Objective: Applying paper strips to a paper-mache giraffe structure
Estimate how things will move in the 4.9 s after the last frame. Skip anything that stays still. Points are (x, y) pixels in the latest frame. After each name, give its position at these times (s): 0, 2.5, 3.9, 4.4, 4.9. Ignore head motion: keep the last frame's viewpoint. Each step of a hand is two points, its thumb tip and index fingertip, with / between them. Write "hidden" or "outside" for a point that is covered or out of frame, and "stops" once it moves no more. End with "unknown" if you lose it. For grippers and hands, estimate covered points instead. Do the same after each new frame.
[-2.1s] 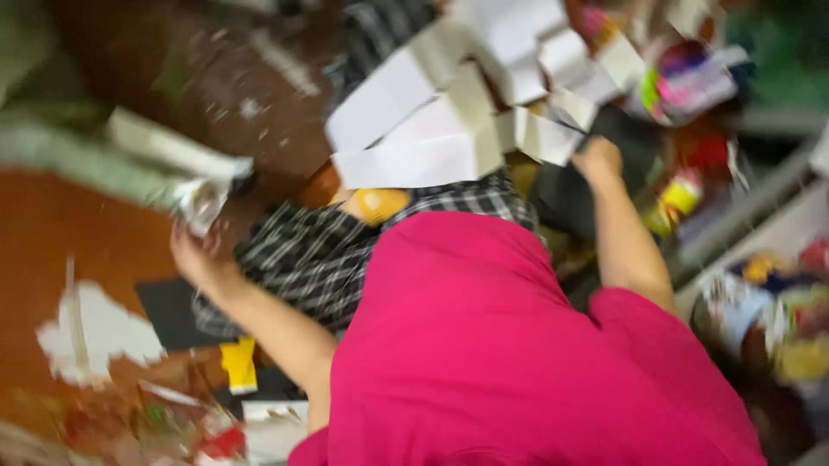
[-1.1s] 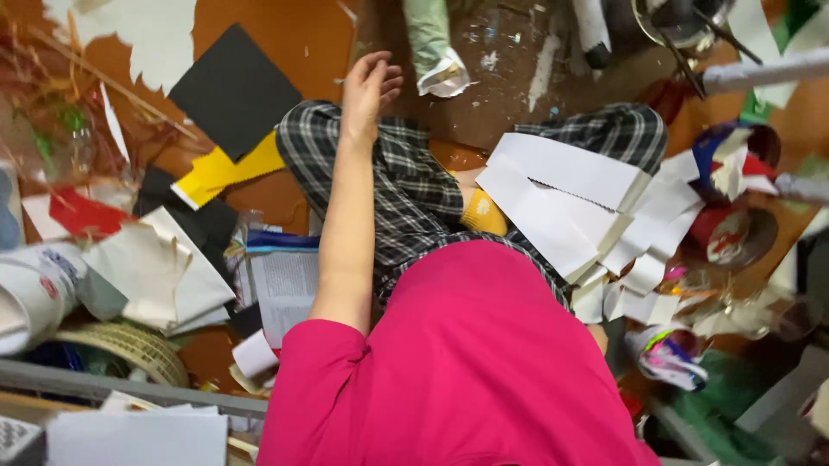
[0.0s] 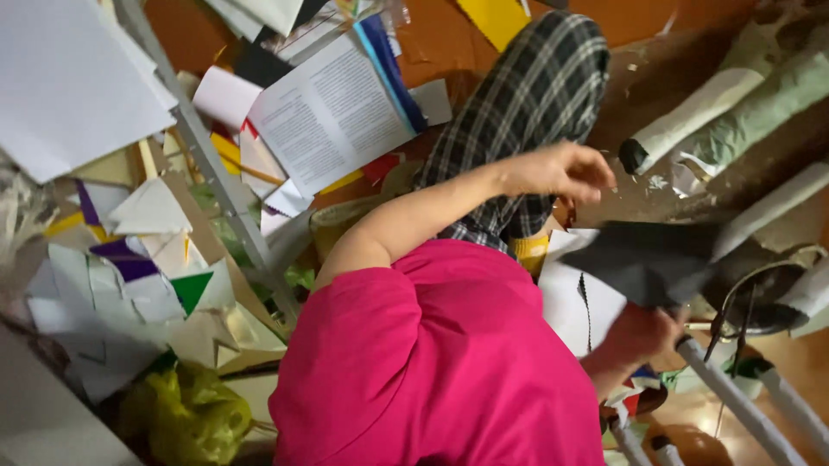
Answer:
black paper sheet: (648, 261) (751, 204) (677, 176) stops
printed book page: (330, 114) (330, 114) (420, 116) (483, 121) (499, 146)
left hand: (591, 198)/(610, 177) (377, 14)/outside outside outside (490, 62)/(501, 60)
right hand: (655, 305)/(681, 286) (642, 135)/(643, 137) (469, 120)/(468, 132) (554, 148)/(551, 166) (584, 130)/(588, 133)

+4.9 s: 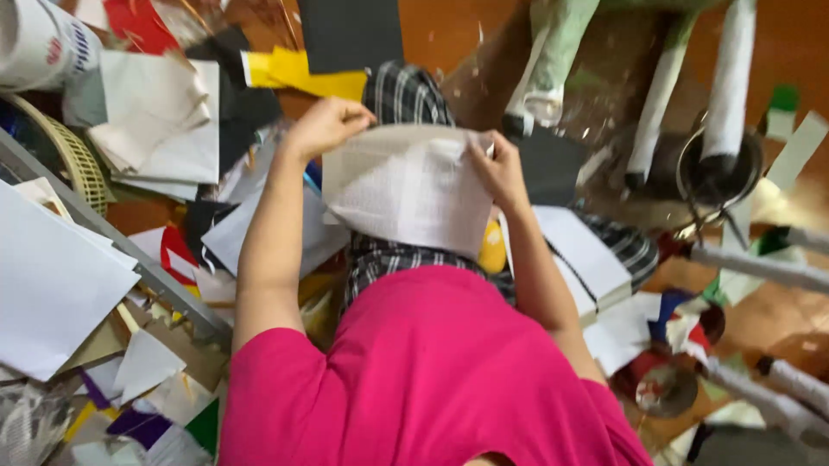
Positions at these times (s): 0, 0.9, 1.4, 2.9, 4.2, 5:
paper-mache giraffe frame: (570, 28) (570, 28) (570, 28) (570, 28) (570, 28) (590, 73)
printed book page: (408, 188) (423, 210) (420, 197) (481, 192) (502, 145) (537, 142)
torn half of printed page: hidden hidden hidden (365, 177) (195, 274) (195, 274)
left hand: (368, 129)/(377, 124) (428, 149)/(424, 148) (419, 141)/(424, 129) (428, 164)/(416, 132) (511, 138)/(528, 149) (558, 159)/(543, 149)
right hand: (467, 149)/(471, 149) (434, 142)/(446, 152) (467, 150)/(474, 135) (507, 213)/(503, 209) (537, 214)/(555, 181) (567, 153)/(575, 155)

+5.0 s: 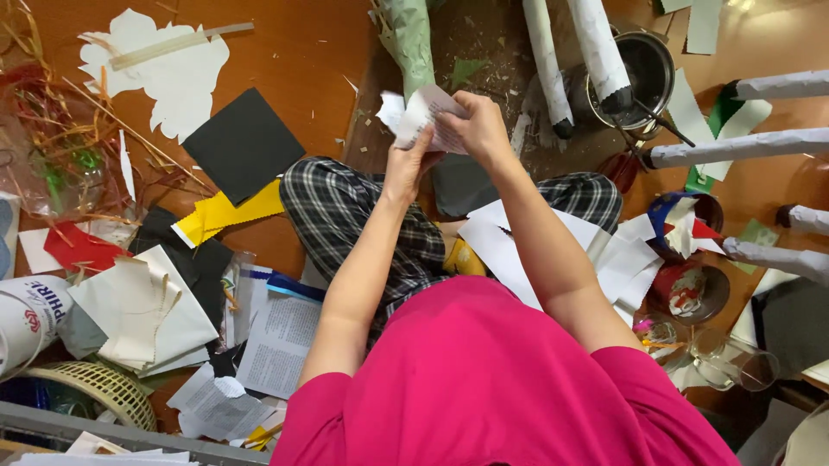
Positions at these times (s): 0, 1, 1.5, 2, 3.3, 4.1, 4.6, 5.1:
paper-mache giraffe frame: (411, 41) (415, 73) (416, 77) (417, 71) (428, 71) (419, 72) (428, 79) (420, 63)
printed book page: (421, 119) (456, 141) (468, 140) (475, 139) (471, 137) (454, 140) (458, 133) (440, 123)
left hand: (433, 129)/(423, 124) (440, 116)/(418, 85) (448, 125)/(429, 98) (456, 126)/(432, 105) (415, 118)/(397, 92) (420, 116)/(440, 122) (420, 116)/(439, 122) (406, 103)/(428, 113)
right hand: (437, 119)/(445, 115) (441, 124)/(440, 132) (499, 166)/(500, 169) (458, 135)/(442, 146) (448, 102)/(425, 105) (427, 90)/(443, 61) (442, 169)/(446, 140) (451, 154)/(462, 99)

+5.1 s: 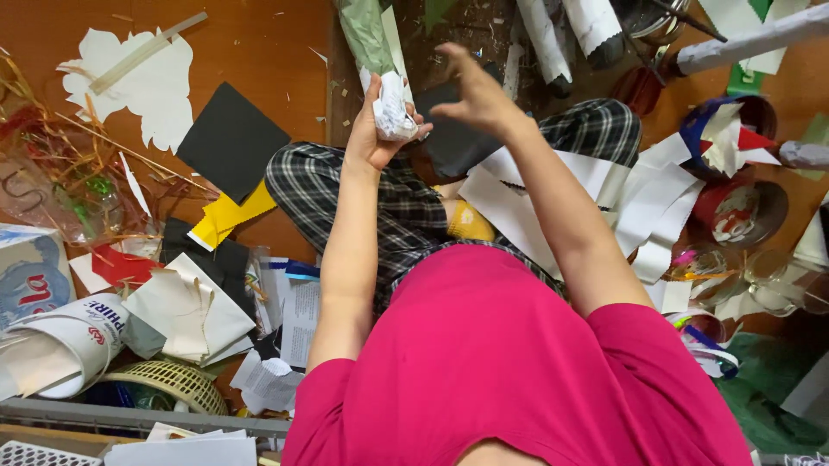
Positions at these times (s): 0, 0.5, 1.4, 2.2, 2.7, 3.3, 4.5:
paper-mache giraffe frame: (367, 36) (345, 12) (367, 44) (367, 44) outside outside (395, 69)
black paper sheet: (456, 136) (455, 123) (449, 141) (403, 130) (385, 125) (404, 130) (436, 139)
printed book page: (392, 110) (386, 113) (394, 114) (394, 114) (367, 120) (375, 130) (426, 127)
left hand: (373, 79)/(404, 80) (359, 79)/(400, 89) (404, 157)/(404, 152) (368, 139)/(418, 131) (419, 118)/(397, 105) (407, 89)/(396, 85) (433, 116)/(413, 108)
right hand: (439, 119)/(438, 54) (470, 97)/(479, 77) (478, 136)/(484, 125) (418, 129)/(423, 123) (403, 108)/(403, 95) (400, 98)/(396, 86) (436, 108)/(436, 114)

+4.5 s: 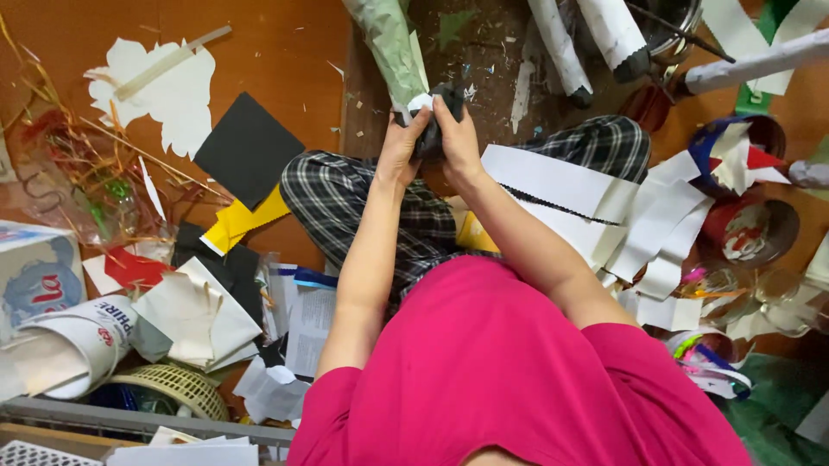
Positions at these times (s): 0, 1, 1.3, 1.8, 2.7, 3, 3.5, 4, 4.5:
paper-mache giraffe frame: (389, 45) (401, 71) (392, 59) outside (362, 54) outside outside outside (385, 37)
black paper sheet: (434, 127) (429, 137) (423, 137) (394, 175) (407, 156) (403, 144) (413, 129) (413, 137) (415, 169)
printed book page: (418, 105) (419, 100) (412, 105) (385, 145) (395, 129) (394, 117) (407, 99) (408, 107) hidden
long white zigzag-edged paper strip: (563, 230) (563, 230) (563, 230) (563, 230) (568, 256) (598, 248) (696, 62) (699, 36) (500, 132)
white zigzag-edged paper strip: (560, 184) (560, 184) (577, 189) (641, 172) (596, 179) stops
left hand: (431, 103)/(413, 97) (426, 115)/(427, 111) (411, 115)/(416, 115) (375, 140)/(378, 150) (368, 120)/(375, 142) (358, 106)/(376, 133) (376, 98)/(396, 113) (368, 101)/(409, 110) (358, 103)/(400, 102)
right hand: (433, 93)/(434, 100) (428, 67)/(429, 59) (492, 162)/(513, 154) (614, 143)/(614, 148) (492, 215)/(496, 217) (603, 246)/(601, 243) outside (671, 18)/outside (435, 140)/(400, 130)

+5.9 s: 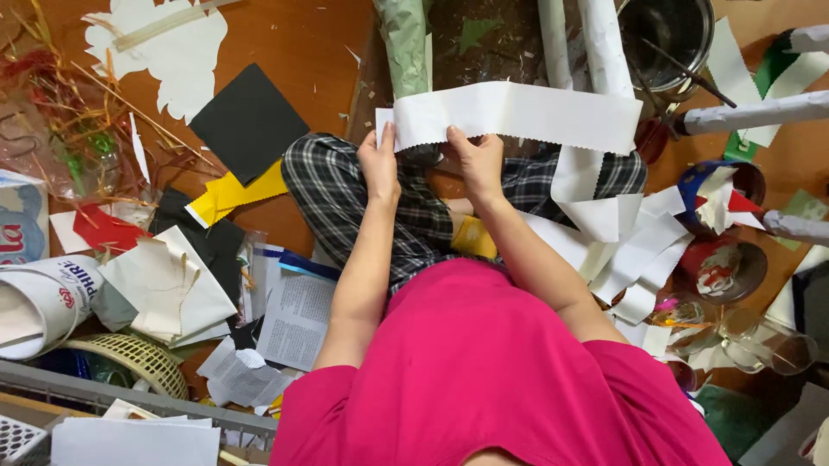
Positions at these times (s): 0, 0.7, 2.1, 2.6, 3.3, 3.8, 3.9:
paper-mache giraffe frame: (405, 41) (404, 49) (406, 46) (409, 52) (412, 54) outside outside
long white zigzag-edged paper strip: (508, 114) (517, 107) (520, 108) (537, 117) (365, 109) (457, 37) (461, 40)
left hand: (390, 121)/(394, 127) (446, 137)/(402, 109) (445, 133)/(413, 115) (400, 118)/(435, 118) (343, 95)/(294, 72) (499, 99)/(500, 57) (461, 118)/(429, 82)
right hand: (446, 125)/(462, 140) (455, 122)/(461, 137) (456, 148)/(449, 164) (407, 111)/(432, 96) (418, 101)/(417, 89) (469, 107)/(472, 96) (469, 95)/(472, 104)

